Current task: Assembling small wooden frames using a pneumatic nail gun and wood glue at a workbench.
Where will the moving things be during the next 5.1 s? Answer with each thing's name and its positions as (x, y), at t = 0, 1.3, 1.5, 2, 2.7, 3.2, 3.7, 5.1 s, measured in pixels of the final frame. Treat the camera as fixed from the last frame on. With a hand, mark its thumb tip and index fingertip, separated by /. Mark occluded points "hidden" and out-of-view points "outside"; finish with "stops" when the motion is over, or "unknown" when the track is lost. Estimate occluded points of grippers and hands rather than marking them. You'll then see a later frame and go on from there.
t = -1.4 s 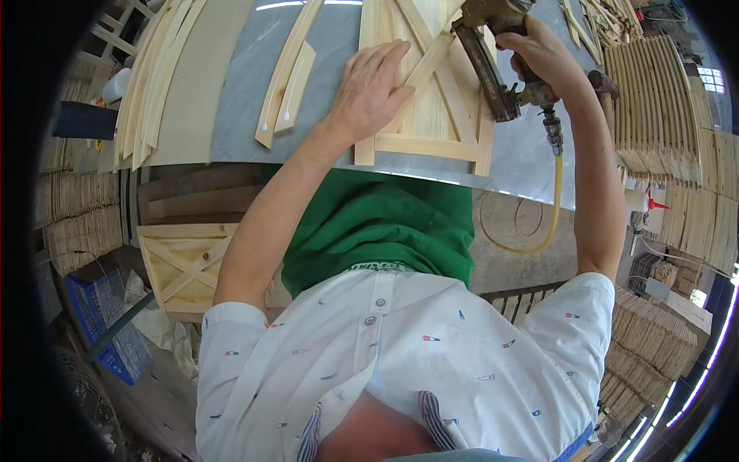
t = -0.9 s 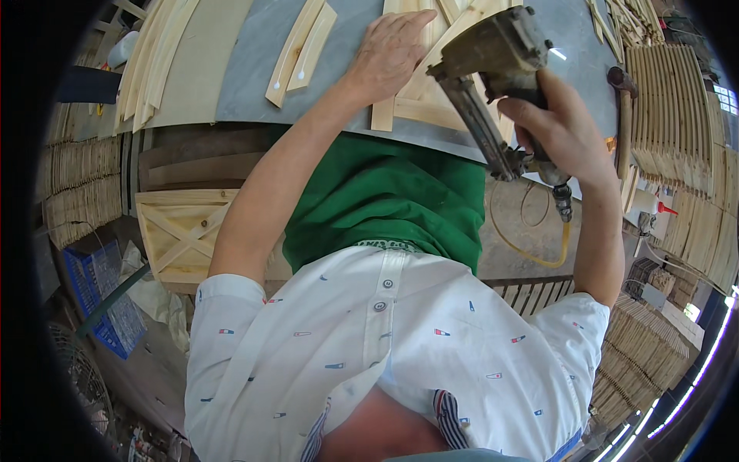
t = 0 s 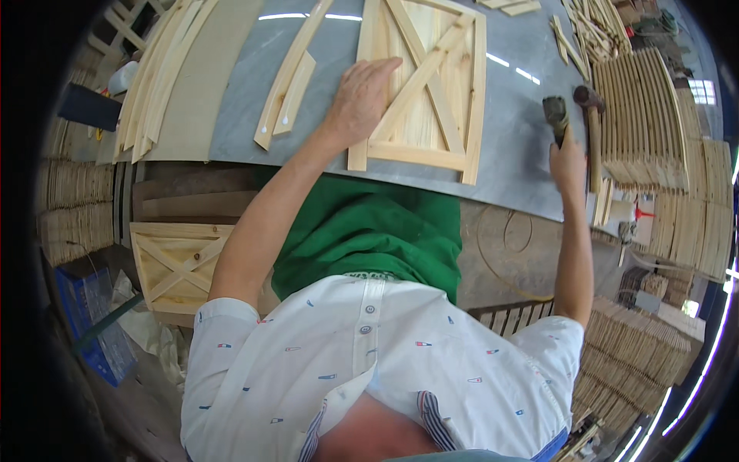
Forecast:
pneumatic nail gun: (558, 120) (549, 144) stops
wooden panel frame with cross brace: (421, 83) (237, 157) (179, 273) (195, 284) (185, 261) (185, 278) stops
wooden panel frame: hidden hidden hidden hidden hidden (687, 140) (681, 110) (431, 99)
left hand: (374, 91)/(398, 61) (232, 201)/(182, 192) (205, 294)/(176, 300) (211, 301)/(192, 308) (210, 293)/(194, 303) (297, 206)/(301, 187) (346, 211)/(351, 197) (387, 125)/(386, 98)
right hand: (553, 143)/(563, 127) (372, 131)/(371, 109) (236, 210)/(227, 192) (206, 232)/(206, 219) (227, 226)/(228, 220) (663, 101)/(674, 98) (682, 155)/(689, 144) (479, 135)/(482, 121)

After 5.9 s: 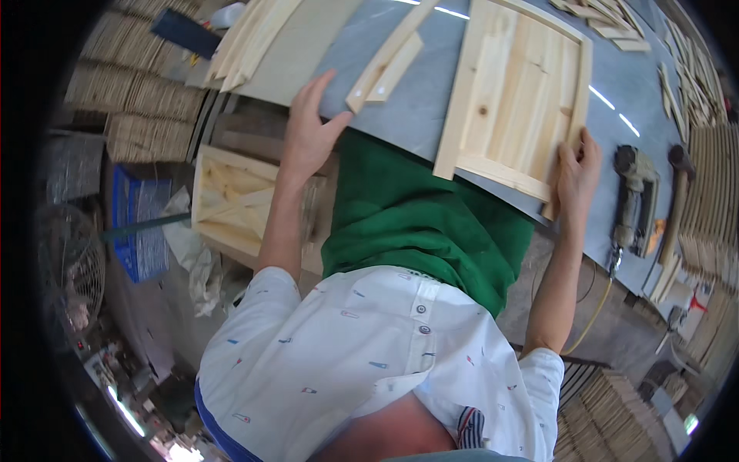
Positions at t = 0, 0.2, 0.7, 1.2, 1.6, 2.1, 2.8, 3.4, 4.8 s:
short wooden strip: hidden hidden hidden hidden hidden hidden (475, 117) (452, 143) (471, 124)
glue bottle with red nozzle: (681, 296) (681, 296) (681, 296) (681, 296) (681, 296) (681, 296) (681, 296) (681, 296) (700, 232)
left hand: (339, 111)/(325, 72) (357, 113)/(345, 71) (360, 112)/(353, 73) outside outside outside (450, 75)/(462, 60) (455, 118)/(465, 111) (460, 110)/(482, 110)
right hand: (564, 146)/(580, 130) (567, 142)/(583, 128) (564, 145)/(581, 130) (580, 151)/(586, 141) (572, 157)/(575, 147) (573, 154)/(574, 143) (509, 166)/(506, 150) (661, 264)/(657, 250) (708, 268)/(713, 237)

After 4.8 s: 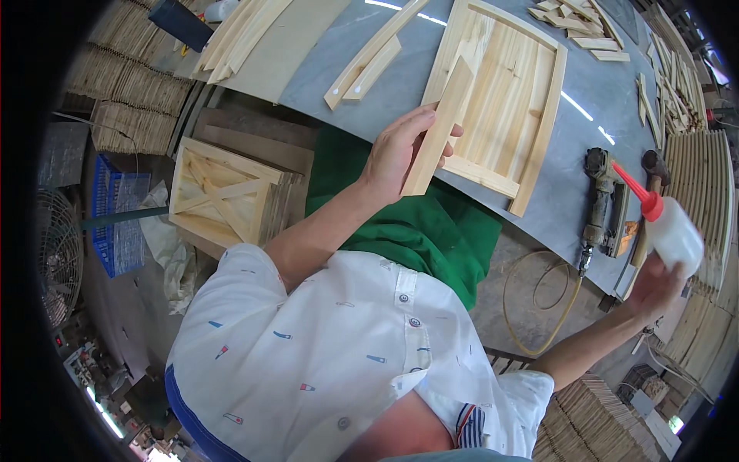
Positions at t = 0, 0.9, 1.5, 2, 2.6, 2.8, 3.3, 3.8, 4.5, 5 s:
short wooden strip: (439, 125) (430, 146) (438, 152) (435, 149) (430, 147) (429, 146) (429, 129) (428, 108) (366, 111) (380, 123)
glue bottle with red nozzle: (672, 233) (589, 114) (606, 129) (591, 121) (577, 109) (574, 109) (544, 126) (538, 165) (658, 304) hidden
left hand: (429, 111)/(451, 112) (419, 131)/(445, 134) (426, 143)/(452, 140) (421, 138)/(447, 137) (419, 135)/(444, 135) (419, 135)/(444, 135) (413, 112)/(439, 117) (412, 92)/(441, 102) (349, 97)/(376, 93) (362, 111)/(387, 111)
right hand: (682, 267)/(687, 239) (602, 120)/(606, 101) (611, 130)/(607, 102) (603, 124)/(606, 110) (590, 109)/(596, 98) (588, 109)/(592, 98) (561, 126)/(570, 111) (550, 168)/(553, 144) (659, 305)/(665, 302) (658, 286)/(662, 275)

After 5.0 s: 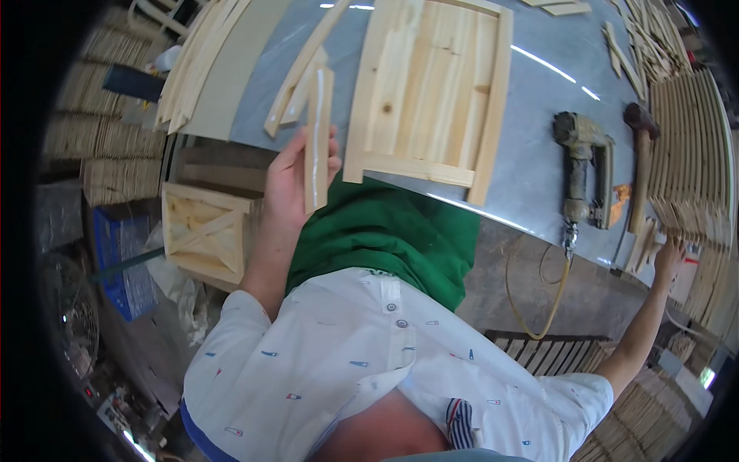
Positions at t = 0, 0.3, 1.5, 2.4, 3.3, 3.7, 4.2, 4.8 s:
long wooden strip: (304, 60) (304, 60) (304, 60) (442, 91) (409, 101) (411, 84) stops
short wooden strip: (300, 90) (300, 90) (300, 90) (300, 90) (300, 90) (300, 90) (312, 74) (432, 95)
short wooden strip: (318, 139) (298, 114) (264, 76) stops
left hand: (300, 130)/(324, 124) (283, 110)/(302, 105) (279, 122)/(269, 103) (389, 94)/(389, 68) (389, 94)/(391, 69) (376, 93)/(368, 63) (311, 91)/(304, 63) (422, 103)/(433, 76)
right hand: (665, 248)/(668, 237) (668, 228)/(675, 220) (429, 122)/(423, 111) (440, 89)/(453, 83) (422, 80)/(447, 80) (424, 84)/(452, 79) (461, 89)/(472, 85) (439, 123)/(450, 106)

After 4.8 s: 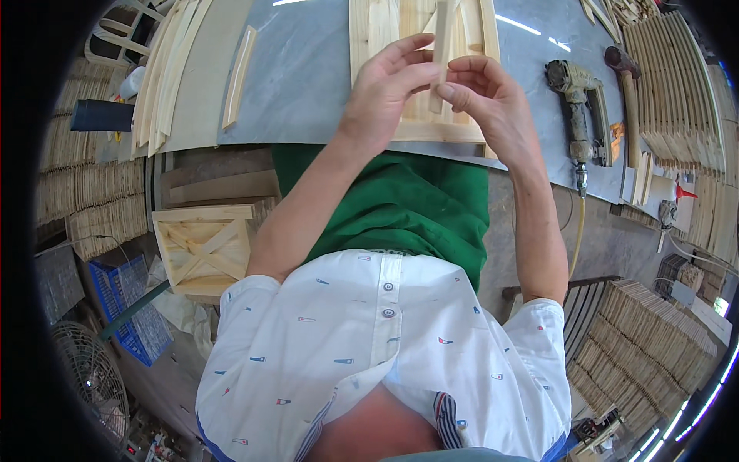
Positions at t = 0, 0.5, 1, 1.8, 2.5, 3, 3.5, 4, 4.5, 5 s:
short wooden strip: (440, 55) (461, 64) (461, 71) (454, 77) stops
short wooden strip: (239, 75) (239, 75) (239, 75) (237, 71) (242, 66) (239, 68) (427, 122) outside outside (404, 2)
left hand: (426, 67)/(427, 40) (383, 71)/(373, 34) (373, 77)/(363, 47) (239, 92)/(214, 74) (238, 93)/(215, 78) (238, 95)/(226, 78) (354, 110)/(381, 96) (371, 19)/outside (374, 20)/(383, 3) (402, 13)/(401, 2)
right hand: (446, 84)/(450, 67) (465, 88)/(473, 80) (468, 96)/(478, 85) (478, 80)/(485, 68) (467, 91)/(477, 80) (469, 74)/(468, 74) (432, 99)/(416, 118) (401, 4)/(410, 1) (402, 5)/(406, 1) (579, 82)/(586, 76)

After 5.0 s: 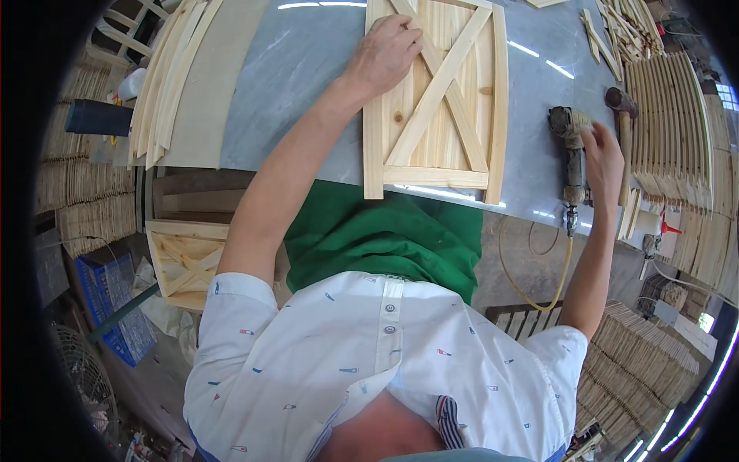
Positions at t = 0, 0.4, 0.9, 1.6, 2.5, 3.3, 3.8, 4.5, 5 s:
pneumatic nail gun: (574, 150) (578, 144) (499, 6) (481, 26) (579, 156) (577, 185) (570, 187) (535, 129) (545, 136)
left hand: (419, 44)/(418, 32) (422, 47)/(424, 38) (422, 47)/(423, 37) (423, 48)/(423, 37) (418, 46)/(433, 36) (431, 70)/(450, 60) (462, 138)/(474, 129) stops
right hand: (582, 128)/(589, 121) (572, 152)/(592, 140) (498, 6)/(505, 13) (482, 21)/(492, 26) (582, 151)/(580, 152) (582, 183)/(582, 182) (568, 181)/(569, 181) (529, 120)/(534, 121) (540, 111)/(544, 119)

